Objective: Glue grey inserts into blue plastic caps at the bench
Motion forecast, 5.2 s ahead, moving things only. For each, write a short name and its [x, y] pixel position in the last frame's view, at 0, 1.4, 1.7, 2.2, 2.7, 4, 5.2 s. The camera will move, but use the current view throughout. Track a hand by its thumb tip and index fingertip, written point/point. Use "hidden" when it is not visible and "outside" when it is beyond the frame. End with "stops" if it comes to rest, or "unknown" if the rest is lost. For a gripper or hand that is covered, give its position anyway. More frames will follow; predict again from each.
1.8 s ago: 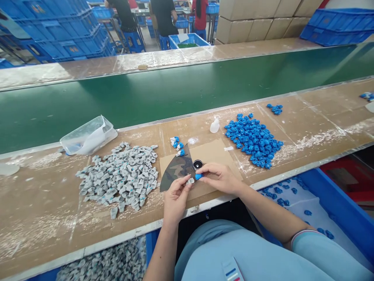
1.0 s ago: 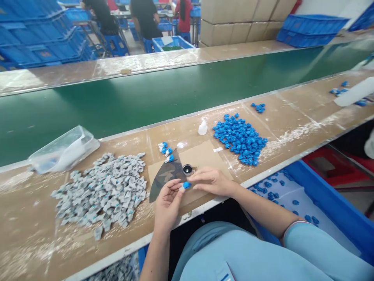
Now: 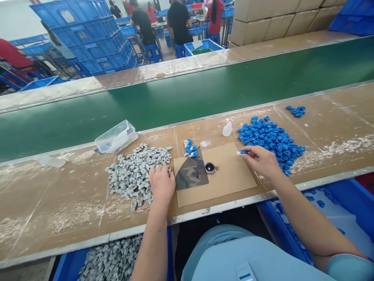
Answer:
blue plastic cap: [243, 152] [216, 165] [208, 179] [206, 184] [193, 168] hidden hidden
grey insert: hidden [200, 180] [202, 183] [203, 186] [190, 171] hidden hidden
blue plastic cap: hidden hidden hidden hidden hidden [227, 164] [215, 165]
grey insert: hidden hidden hidden hidden hidden [167, 186] [200, 181]
left hand: [170, 172]/[171, 169] [202, 182]/[200, 176] [205, 185]/[202, 177] [207, 187]/[203, 179] [195, 172]/[187, 167] [170, 186]/[171, 182] [201, 182]/[197, 180]
right hand: [243, 154]/[240, 152] [217, 167]/[213, 165] [210, 180]/[206, 178] [208, 186]/[204, 184] [243, 150]/[240, 149] [226, 168]/[222, 163] [217, 166]/[210, 164]

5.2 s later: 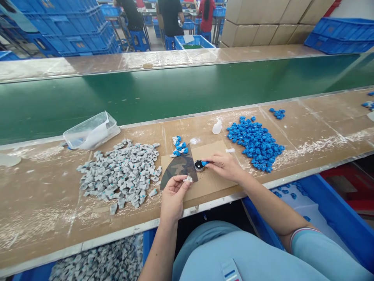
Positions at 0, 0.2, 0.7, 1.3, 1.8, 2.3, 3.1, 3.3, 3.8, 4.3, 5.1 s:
blue plastic cap: [205, 163] [205, 164] [197, 180] [198, 182] [199, 162] [199, 146] stops
grey insert: [189, 180] [191, 179] [193, 183] [195, 184] [195, 163] [195, 146] stops
blue plastic cap: hidden hidden hidden hidden hidden [256, 167] [223, 159] [214, 161] [203, 164] [204, 164] [197, 183]
grey insert: hidden hidden hidden hidden hidden [154, 191] [182, 182] [188, 177] [189, 179] [191, 178] [193, 184]
left hand: [190, 180]/[186, 178] [191, 181]/[187, 179] [196, 184]/[191, 179] [197, 184]/[191, 179] [180, 152]/[173, 148] [160, 189]/[157, 184] [186, 182]/[183, 179] [193, 180]/[187, 175] [193, 180]/[189, 176] [191, 181]/[190, 175] [196, 186]/[191, 177]
right hand: [207, 164]/[200, 162] [207, 166]/[201, 164] [198, 182]/[193, 179] [202, 185]/[195, 179] [243, 162]/[237, 158] [257, 168]/[252, 165] [222, 163]/[220, 160] [213, 163]/[209, 160] [206, 165]/[197, 162] [207, 165]/[199, 163] [199, 184]/[193, 182]

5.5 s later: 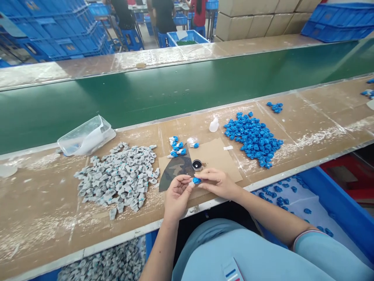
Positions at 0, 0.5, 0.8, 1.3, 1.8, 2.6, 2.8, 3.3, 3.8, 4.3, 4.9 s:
blue plastic cap: [196, 180] [177, 150] hidden hidden hidden hidden hidden hidden hidden hidden hidden
grey insert: [192, 183] [173, 152] hidden hidden hidden hidden hidden hidden hidden hidden hidden
blue plastic cap: hidden hidden [242, 151] [235, 148] [214, 158] [202, 163] [202, 163] [196, 181] [197, 182] [179, 159] hidden
grey insert: hidden hidden hidden hidden [154, 181] [186, 179] [189, 178] [192, 182] [193, 185] [176, 162] hidden
left hand: [193, 182]/[188, 177] [178, 153]/[173, 148] [166, 171]/[161, 165] [151, 186]/[155, 180] [156, 185]/[157, 182] [188, 182]/[187, 177] [190, 181]/[189, 176] [195, 184]/[191, 176] [196, 185]/[191, 179] [182, 161]/[175, 157] [158, 174]/[158, 170]
right hand: [201, 185]/[194, 177] [244, 148]/[239, 147] [242, 151]/[240, 148] [234, 151]/[230, 149] [214, 159]/[209, 157] [204, 163]/[197, 163] [205, 163]/[199, 163] [198, 181]/[193, 182] [198, 185]/[194, 182] [249, 158]/[248, 157] [235, 160]/[236, 159]

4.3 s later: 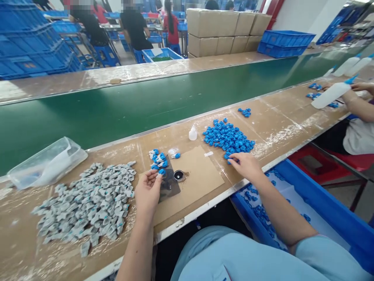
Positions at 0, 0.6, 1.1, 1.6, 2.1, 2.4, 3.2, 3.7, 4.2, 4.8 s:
blue plastic cap: [228, 162] [221, 162] [196, 171] [186, 172] [183, 173] [185, 172] [180, 192] [182, 193] [182, 192] hidden
grey insert: hidden [139, 188] [138, 188] [170, 189] [173, 190] [174, 192] [177, 197] [178, 197] [179, 196] hidden
left hand: [164, 174]/[157, 171] [139, 191]/[140, 187] [138, 192]/[143, 188] [172, 191]/[170, 187] [173, 190]/[172, 188] [176, 193]/[173, 188] [180, 196]/[173, 189] [180, 197]/[173, 189] [179, 196]/[171, 189] [163, 169]/[151, 162]
right hand: [229, 161]/[228, 160] [215, 165]/[217, 164] [195, 177]/[192, 170] [188, 174]/[180, 173] [185, 174]/[179, 173] [186, 173]/[180, 173] [180, 195]/[177, 193] [184, 196]/[178, 192] [192, 187]/[186, 184] [213, 164]/[210, 162]

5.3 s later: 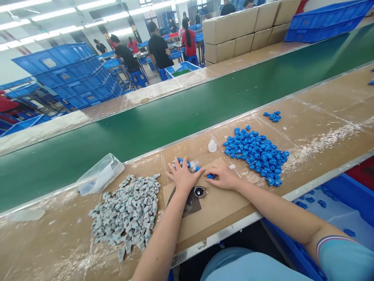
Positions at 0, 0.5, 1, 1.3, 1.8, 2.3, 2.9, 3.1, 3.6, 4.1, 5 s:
bunch of assembled blue and grey pieces: [183, 163] [178, 134] [178, 125] [185, 133] stops
blue plastic cap: [210, 176] [212, 171] [213, 168] [212, 170] [210, 171] [213, 171] [208, 176] [202, 189] [196, 194] [198, 192] [196, 218]
grey insert: hidden hidden hidden hidden hidden [159, 206] [182, 208] [189, 208] [186, 208] [187, 207] [196, 219]
left hand: [200, 168]/[185, 159] [181, 135]/[177, 134] [171, 131]/[167, 128] [161, 169]/[156, 162] [154, 216]/[153, 210] [160, 204]/[161, 204] [182, 204]/[182, 202] [188, 204]/[189, 200] [189, 206]/[189, 199] [193, 206]/[189, 200] [201, 218]/[196, 208]
right hand: [206, 179]/[204, 177] [209, 180]/[205, 180] [206, 178]/[203, 175] [208, 173]/[204, 172] [210, 168]/[206, 170] [209, 172]/[206, 168] [209, 177]/[205, 171] [206, 186]/[202, 182] [204, 189]/[198, 186] [205, 188]/[199, 186] [204, 215]/[199, 212]

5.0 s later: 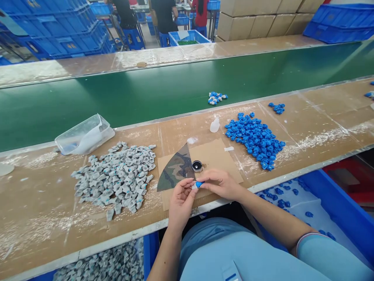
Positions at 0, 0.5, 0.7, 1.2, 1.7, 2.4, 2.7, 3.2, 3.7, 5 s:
blue plastic cap: [198, 184] [201, 184] [192, 169] [184, 140] stops
grey insert: [195, 187] [197, 188] [185, 174] [184, 137] stops
blue plastic cap: hidden hidden hidden [249, 150] [221, 161] [204, 163] [202, 163] [198, 176] [198, 180] [168, 137]
grey insert: hidden hidden hidden hidden hidden [189, 180] [190, 177] [192, 181] [195, 183] [164, 135]
left hand: [197, 189]/[192, 180] [198, 188]/[192, 183] [187, 174]/[180, 169] [161, 153]/[159, 148] [152, 181]/[157, 176] [192, 181]/[190, 176] [193, 181]/[189, 174] [195, 181]/[191, 175] [197, 183]/[192, 179] [128, 181]/[121, 178]
right hand: [200, 186]/[195, 183] [201, 189]/[195, 184] [222, 166]/[216, 162] [246, 152]/[242, 148] [219, 163]/[219, 159] [205, 165]/[200, 161] [203, 165]/[197, 163] [201, 176]/[195, 173] [200, 183]/[195, 180] [228, 147]/[226, 145]

